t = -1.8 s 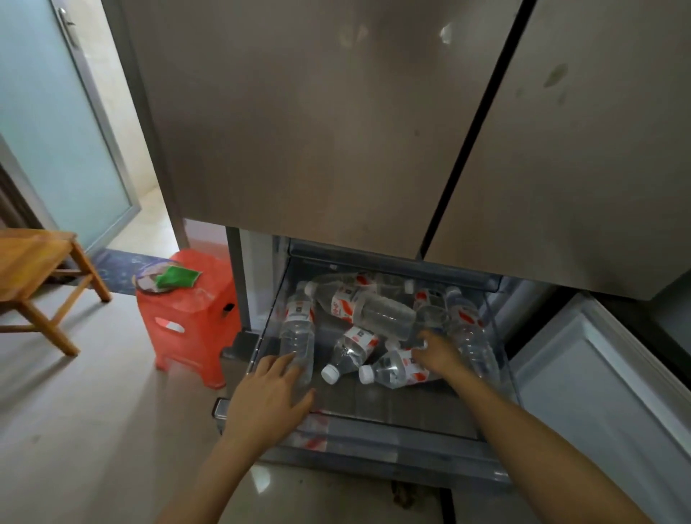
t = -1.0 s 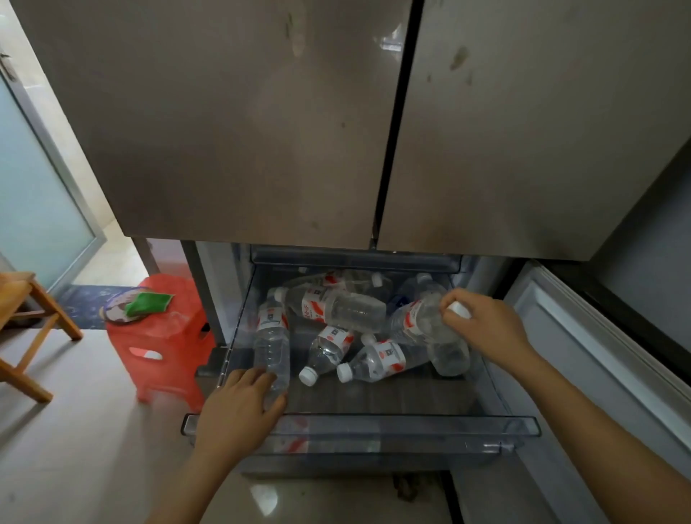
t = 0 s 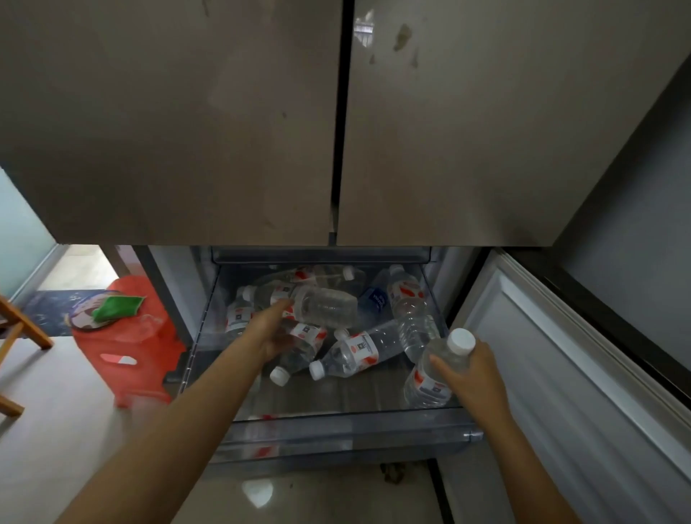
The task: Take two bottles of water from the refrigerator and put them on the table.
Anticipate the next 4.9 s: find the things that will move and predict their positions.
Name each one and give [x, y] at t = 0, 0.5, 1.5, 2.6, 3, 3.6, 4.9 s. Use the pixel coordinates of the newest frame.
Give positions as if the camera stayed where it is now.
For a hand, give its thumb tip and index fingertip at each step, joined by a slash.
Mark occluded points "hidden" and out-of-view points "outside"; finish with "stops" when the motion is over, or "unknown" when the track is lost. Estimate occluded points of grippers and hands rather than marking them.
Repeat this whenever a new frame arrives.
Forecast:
clear water bottle with red and white label: [435, 373] [436, 373] [434, 363] [341, 278] [201, 317] outside hidden
clear water bottle with red and white label: [302, 303] [305, 305] [272, 341] [139, 307] outside hidden hidden
left hand: [299, 299]/[301, 310] [287, 283]/[291, 292] [296, 345]/[248, 307] [166, 307]/[85, 260] outside unknown
right hand: [422, 358]/[448, 345] [426, 356]/[454, 344] [417, 364]/[463, 332] [323, 259]/[357, 154] [176, 304]/[177, 198] outside unknown

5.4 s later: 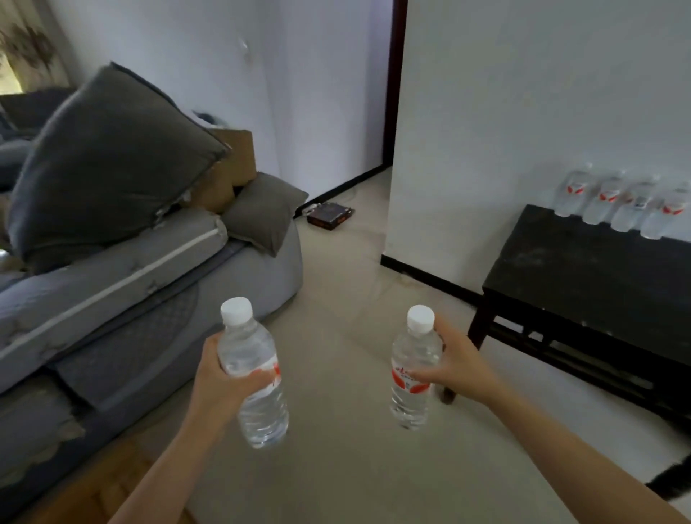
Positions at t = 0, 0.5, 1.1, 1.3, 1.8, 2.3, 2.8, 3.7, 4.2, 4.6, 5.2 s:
clear water bottle with red and white label: [413, 370] [365, 260] [411, 242] [419, 215] [440, 207] [470, 205] [522, 219] [601, 206] [608, 208] stops
clear water bottle with red and white label: [254, 374] [251, 251] [311, 212] [333, 196] [371, 187] [418, 165] [478, 172] [552, 167] [564, 163] [579, 166] [577, 175]
left hand: [275, 368]/[257, 344] [262, 243]/[251, 233] [322, 210]/[315, 205] [344, 194]/[332, 182] [379, 191]/[373, 183] [424, 173]/[423, 171] [484, 186]/[486, 176] [556, 186]/[557, 175] [566, 190]/[567, 176] [584, 193]/[584, 179] [582, 200]/[581, 190]
right hand: [401, 369]/[409, 317] [352, 252]/[365, 225] [401, 231]/[417, 213] [410, 209]/[423, 188] [433, 196]/[448, 183] [464, 190]/[486, 184] [518, 205]/[544, 197] [596, 191]/[622, 188] [601, 196]/[626, 192] [605, 189]/[637, 190] [601, 191]/[629, 193]

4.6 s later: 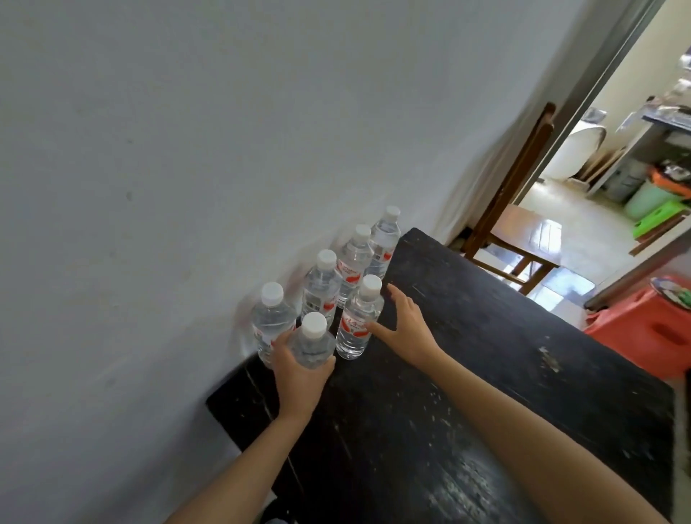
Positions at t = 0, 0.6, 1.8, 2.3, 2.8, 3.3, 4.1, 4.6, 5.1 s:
clear water bottle with red and white label: [312, 348] [315, 355] [285, 429] hidden hidden hidden hidden hidden hidden
left hand: [337, 353]/[306, 326] [345, 364]/[306, 335] outside/[433, 476] unknown
right hand: [363, 322]/[388, 282] [382, 345]/[404, 307] outside unknown

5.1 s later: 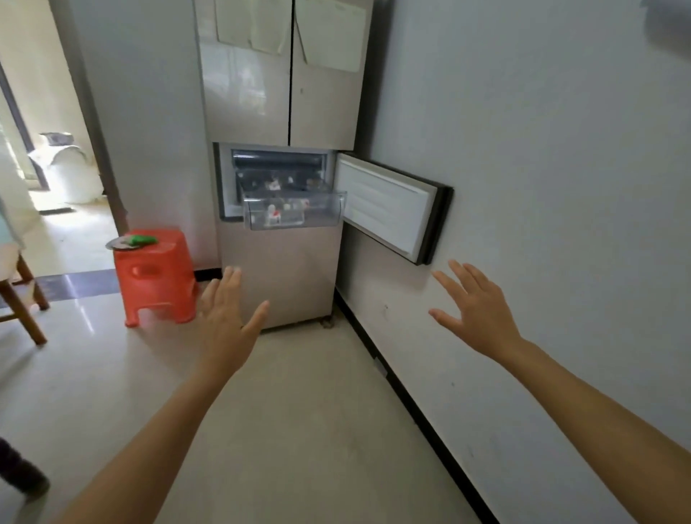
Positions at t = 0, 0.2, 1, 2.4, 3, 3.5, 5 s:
clear water bottle with red and white label: hidden hidden hidden [301, 204] [301, 204] [301, 204] [290, 186]
clear water bottle with blue label: hidden hidden hidden [303, 189] [303, 189] [303, 187] [326, 191]
left hand: [268, 301]/[238, 271] [300, 283]/[273, 258] [332, 210]/[305, 195] [280, 182]/[268, 191] [267, 188]/[263, 195] [271, 184]/[265, 195] [297, 176]/[292, 174]
right hand: [430, 311]/[436, 280] [425, 307]/[431, 286] [394, 221]/[390, 204] [310, 187]/[307, 180] [293, 195]/[292, 197] [298, 198]/[293, 195] [324, 178]/[328, 175]

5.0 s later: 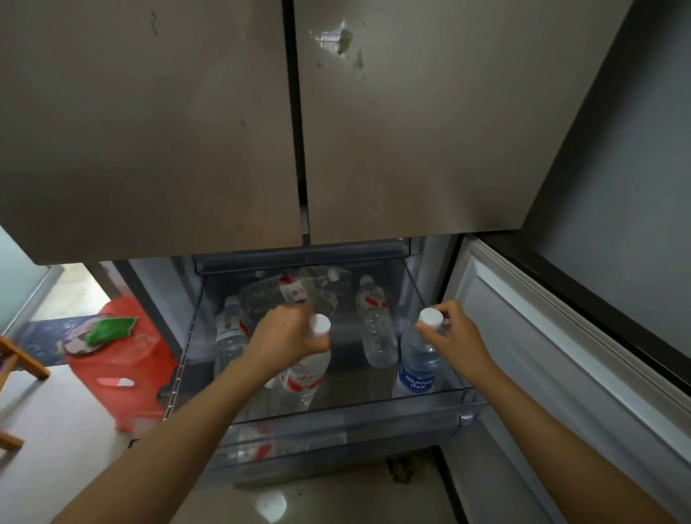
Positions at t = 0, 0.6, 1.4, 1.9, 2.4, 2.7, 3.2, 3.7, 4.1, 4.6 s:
clear water bottle with red and white label: [306, 364] [285, 365] [222, 330] outside hidden hidden hidden hidden hidden hidden
clear water bottle with blue label: [419, 359] [425, 364] [362, 306] [233, 329] outside outside hidden hidden hidden hidden
left hand: [328, 329]/[311, 329] [309, 376]/[268, 321] [236, 310]/[167, 279] outside unknown
right hand: [414, 325]/[428, 313] [406, 375]/[437, 313] [353, 301]/[380, 236] [204, 315]/[200, 222] outside/[51, 517] outside unknown

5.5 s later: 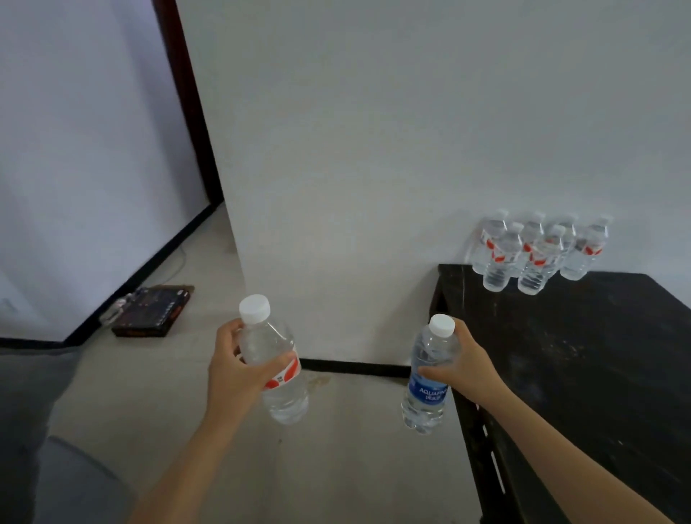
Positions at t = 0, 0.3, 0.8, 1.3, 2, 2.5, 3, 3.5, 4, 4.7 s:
clear water bottle with red and white label: [273, 361] [290, 308] [352, 229] [437, 251] [524, 263] [551, 258] [563, 260] [591, 262] [588, 252] [575, 252]
clear water bottle with blue label: [431, 375] [425, 329] [454, 279] [522, 319] [602, 314] [612, 268] [605, 257] [612, 226] stops
left hand: [299, 356]/[251, 316] [309, 299]/[279, 274] [365, 228]/[351, 207] [447, 256]/[446, 233] [535, 271]/[532, 247] [562, 271]/[559, 246] [570, 273]/[567, 250] [604, 270]/[591, 252] [602, 266]/[593, 247] [550, 284]/[550, 271]
right hand: [416, 369]/[433, 324] [418, 324]/[438, 287] [452, 279]/[480, 255] [521, 323]/[567, 305] [595, 314]/[637, 304] [604, 265]/[637, 256] [596, 254]/[626, 245] [629, 227]/[626, 235] [593, 240]/[604, 243] [587, 237]/[593, 238]

